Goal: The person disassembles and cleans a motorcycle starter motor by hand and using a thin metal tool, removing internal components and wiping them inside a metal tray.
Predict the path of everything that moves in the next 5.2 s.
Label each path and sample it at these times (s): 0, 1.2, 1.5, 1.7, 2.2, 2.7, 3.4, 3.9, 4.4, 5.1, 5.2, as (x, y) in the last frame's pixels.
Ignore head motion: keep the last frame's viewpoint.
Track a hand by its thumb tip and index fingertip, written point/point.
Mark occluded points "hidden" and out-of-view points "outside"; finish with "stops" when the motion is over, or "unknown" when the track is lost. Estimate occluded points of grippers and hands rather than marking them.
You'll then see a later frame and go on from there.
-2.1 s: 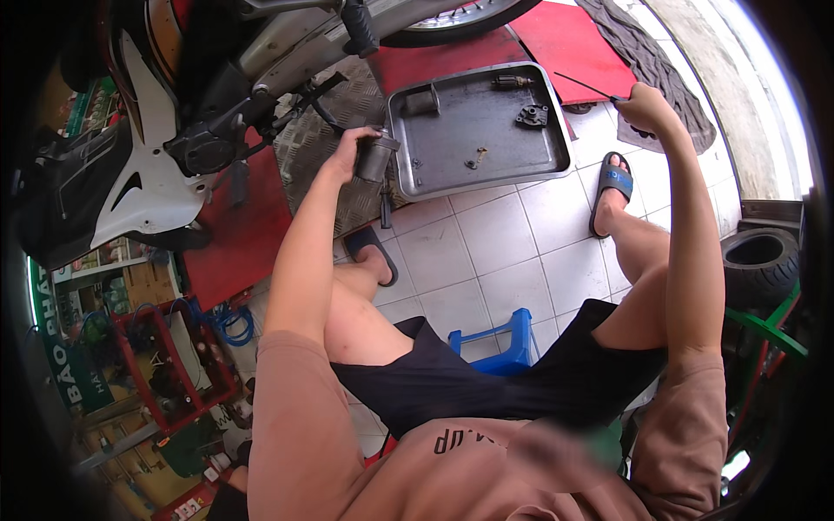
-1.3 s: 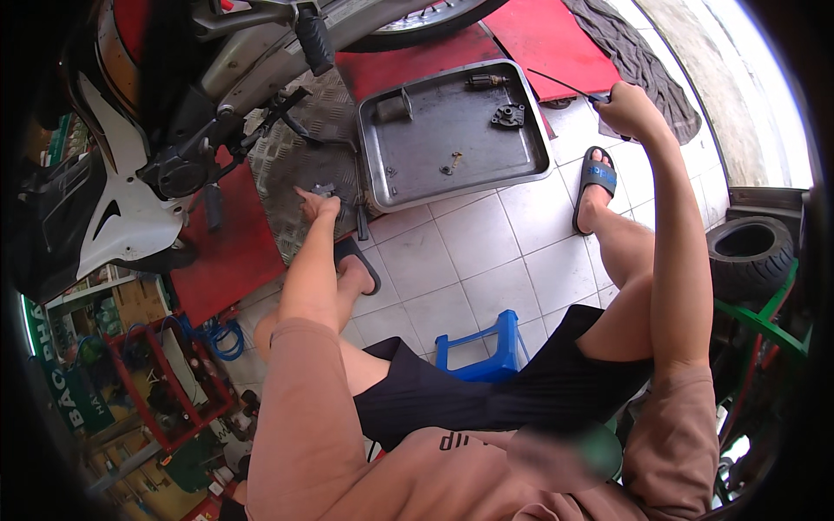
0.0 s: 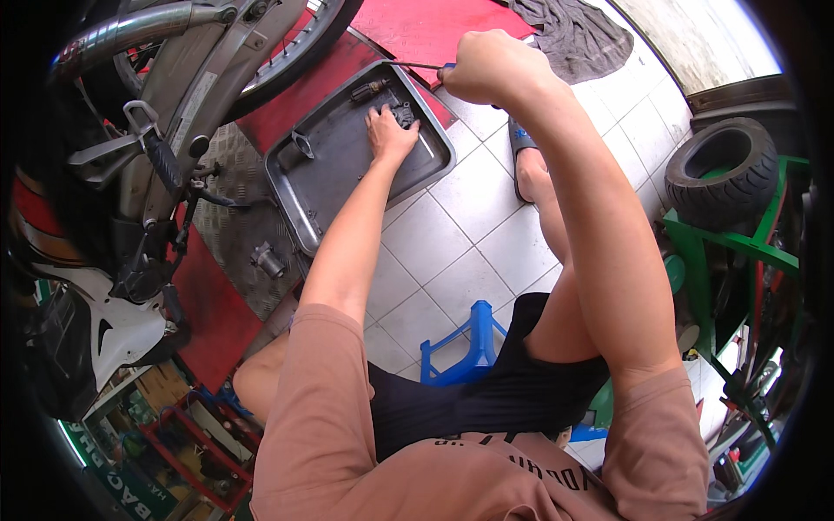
long blue-handled screwdriver: (437, 68) (320, 194) (299, 203) (319, 187) (327, 197) (316, 198) (254, 221) (221, 297) (230, 298) (361, 169) (371, 174)
round metal starter motor end cap: (403, 117) (232, 257) (228, 270) (226, 280) (293, 295) (313, 298) (260, 277) (243, 275) (242, 275) (240, 275) (237, 280)
left hand: (417, 122)/(384, 105) (223, 235)/(240, 215) (220, 241)/(240, 226) (217, 248)/(242, 231) (313, 285)/(314, 279) (330, 295)/(331, 289) (262, 237)/(286, 234) (239, 239)/(257, 224) (240, 238)/(255, 223) (239, 239)/(255, 227) (235, 243)/(251, 229)
right hand: (451, 74)/(480, 78) (424, 130)/(436, 118) (410, 134)/(416, 122) (423, 129)/(430, 114) (429, 140)/(438, 124) (424, 131)/(426, 122) (379, 134)/(393, 114) (369, 170)/(360, 148) (377, 172)/(364, 151) (439, 127)/(447, 115) (457, 139)/(462, 126)

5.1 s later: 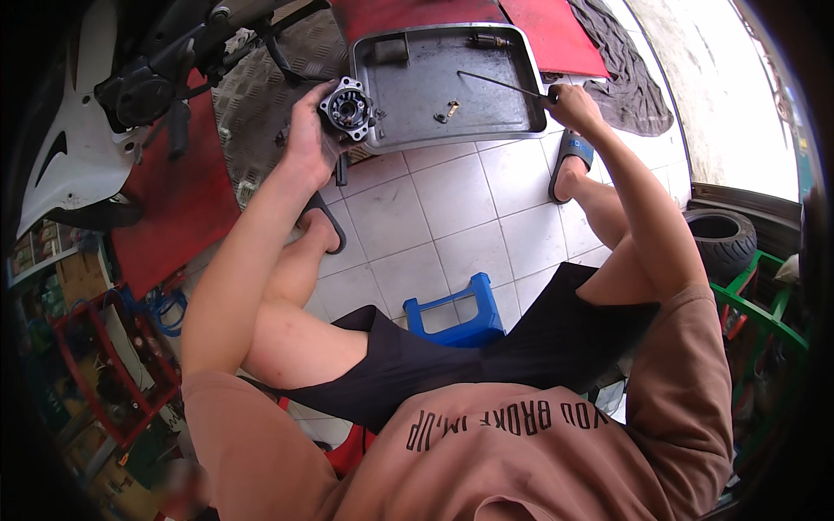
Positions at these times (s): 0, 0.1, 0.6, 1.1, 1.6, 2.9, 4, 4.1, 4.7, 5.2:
long blue-handled screwdriver: (521, 90) (514, 100) (511, 104) (512, 71) stops
round metal starter motor end cap: (347, 108) (343, 110) (338, 114) (341, 113) (348, 120) (426, 107) (451, 135) (451, 137) (454, 134) (455, 142)
carbon brush with brass terminal: (452, 109) (452, 109) (452, 109) (452, 109) (453, 107) (538, 71) (475, 123) (470, 124) (470, 111) (470, 100)
left hand: (327, 85)/(353, 83) (321, 86)/(349, 82) (312, 90)/(341, 84) (312, 84)/(347, 84) (308, 97)/(344, 90) (385, 85)/(442, 82) (413, 97)/(458, 92) (414, 96)/(460, 90) (454, 139)/(465, 88) (452, 151)/(456, 94)
right hand: (544, 103)/(550, 98) (548, 120)/(553, 113) (548, 126)/(545, 116) (506, 111)/(508, 103) (467, 106)/(463, 105) (544, 84)/(532, 83) (479, 139)/(470, 119) (476, 141)/(469, 119) (474, 142)/(474, 118) (478, 144)/(480, 107)

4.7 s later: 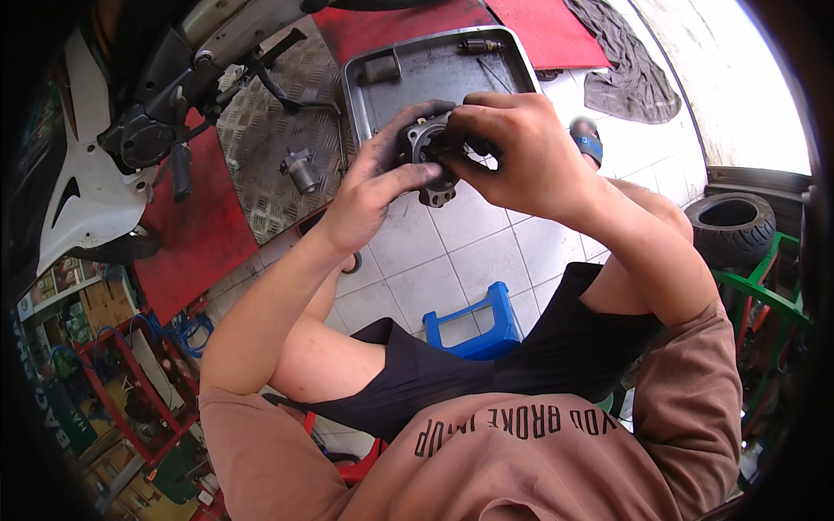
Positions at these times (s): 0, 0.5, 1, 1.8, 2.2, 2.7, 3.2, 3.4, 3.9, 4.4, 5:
round metal starter motor end cap: (434, 156) (438, 163) (424, 140) (434, 133) (433, 134) (432, 135) (432, 135) (432, 134) (423, 119) (440, 107) (474, 168)
carbon brush with brass terminal: (436, 136) (435, 124) (409, 107) (411, 103) (410, 103) (410, 103) (416, 107) (415, 106) (433, 110) (449, 92) (467, 156)
left hand: (433, 163)/(442, 105) (434, 174)/(437, 112) (420, 152)/(418, 104) (444, 166)/(440, 101) (445, 168)/(439, 101) (443, 170)/(441, 102) (450, 170)/(441, 105) (452, 168)/(444, 103) (412, 138)/(427, 96) (418, 123)/(425, 84) (436, 164)/(448, 135)
right hand: (456, 162)/(454, 136) (461, 163)/(459, 124) (464, 146)/(459, 110) (465, 137)/(465, 112) (457, 136)/(461, 114) (463, 132)/(456, 106) (460, 140)/(466, 122) (459, 139)/(461, 120) (458, 147)/(460, 73) (459, 177)/(450, 62) (501, 228)/(452, 117)

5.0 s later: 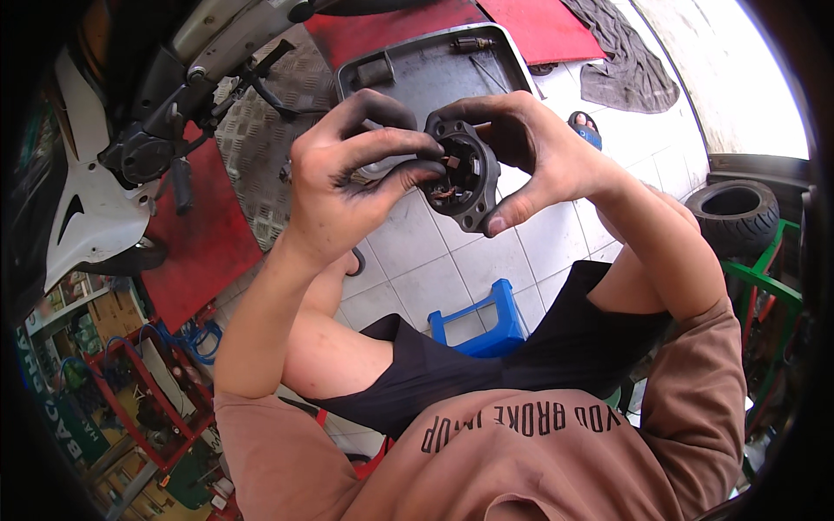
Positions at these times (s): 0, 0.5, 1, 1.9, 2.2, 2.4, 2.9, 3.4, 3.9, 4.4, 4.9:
round metal starter motor end cap: (460, 172) (453, 183) (442, 184) (460, 184) (468, 180) (466, 181) (469, 169) (464, 170) (468, 168) (464, 177) (464, 194)
left hand: (423, 170)/(432, 142) (402, 175)/(425, 154) (409, 184)/(414, 162) (419, 186)/(431, 162) (424, 185)/(444, 163) (422, 184)/(441, 162) (433, 166)/(434, 145) (435, 168)/(432, 146) (422, 173)/(441, 148) (418, 187)/(437, 165) (419, 213)/(446, 192)
right hand: (488, 231)/(438, 121) (477, 242)/(432, 130) (458, 234)/(432, 138) (481, 239)/(440, 141) (497, 228)/(436, 146) (492, 230)/(439, 144) (495, 195)/(433, 136) (481, 208)/(434, 138) (487, 208)/(439, 134) (482, 223)/(435, 145) (475, 232)/(443, 176)

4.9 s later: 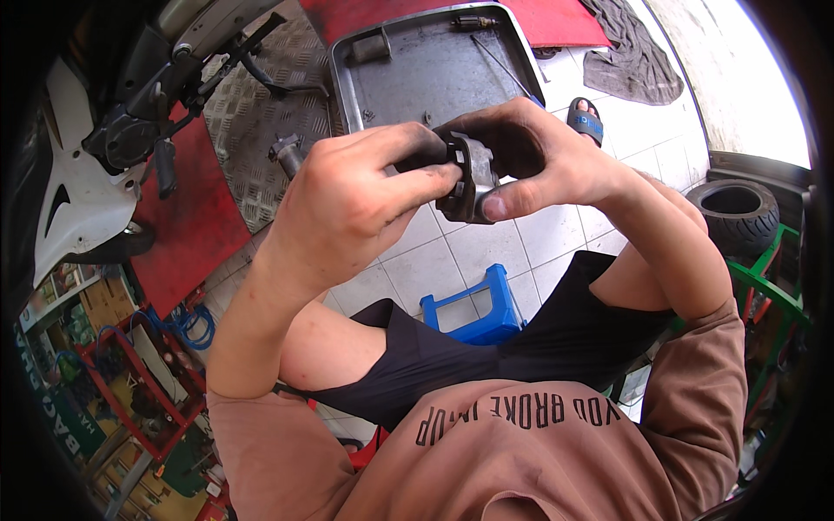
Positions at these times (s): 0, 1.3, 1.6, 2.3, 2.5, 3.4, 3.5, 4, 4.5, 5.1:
round metal starter motor end cap: (468, 176) (467, 193) (459, 203) (455, 207) (450, 211) (440, 224) (434, 220) (381, 165) (406, 147) (389, 127)
left hand: (417, 195)/(449, 173) (433, 198)/(430, 181) (427, 206)/(427, 184) (422, 216)/(427, 191) (419, 217)/(420, 194) (405, 209)/(401, 146) (399, 208)/(395, 144) (360, 163)/(355, 126) (392, 142)/(372, 124) (357, 113)/(367, 102)
right hand: (480, 218)/(444, 155) (497, 253)/(452, 99) (495, 268)/(447, 107) (485, 265)/(454, 128) (476, 260)/(456, 155) (470, 276)/(441, 151) (465, 275)/(433, 150) (420, 229)/(403, 87) (448, 206)/(403, 84) (426, 168)/(394, 68)

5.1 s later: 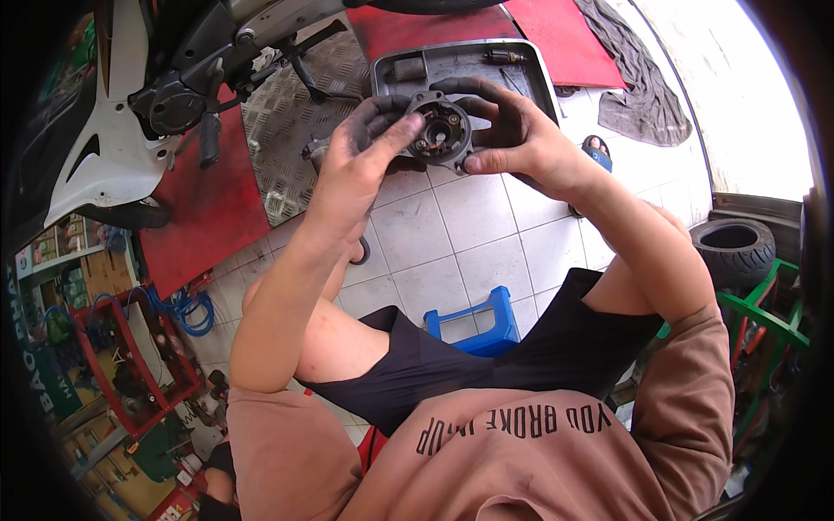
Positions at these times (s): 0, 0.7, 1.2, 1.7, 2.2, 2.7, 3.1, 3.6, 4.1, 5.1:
long blue-handled screwdriver: (515, 85) (515, 85) (538, 118) (544, 117) (516, 98) (509, 112) (466, 77) stops
round metal starter motor end cap: (438, 133) (350, 108) (334, 103) (355, 82) (333, 105) (340, 109) (335, 109) (337, 103) (382, 106) (408, 118)
small black plastic insulator: (453, 140) (453, 140) (453, 140) (453, 140) (453, 140) (453, 140) (453, 140) (443, 111) (466, 83) (455, 93)
left hand: (416, 116)/(420, 110) (317, 93)/(348, 87) (297, 88)/(331, 76) (335, 60)/(354, 59) (321, 82)/(335, 81) (338, 89)/(344, 89) (317, 89)/(339, 89) (317, 92)/(342, 81) (407, 110)/(388, 85) (426, 129)/(401, 104)
right hand: (466, 168)/(445, 86) (532, 96)/(535, 76) (542, 132)/(547, 118) (557, 138)/(561, 132) (549, 119)/(546, 112) (539, 129)/(538, 119) (475, 144)/(460, 136) (449, 117)/(452, 105) (478, 96)/(465, 83) (463, 114)/(459, 88)

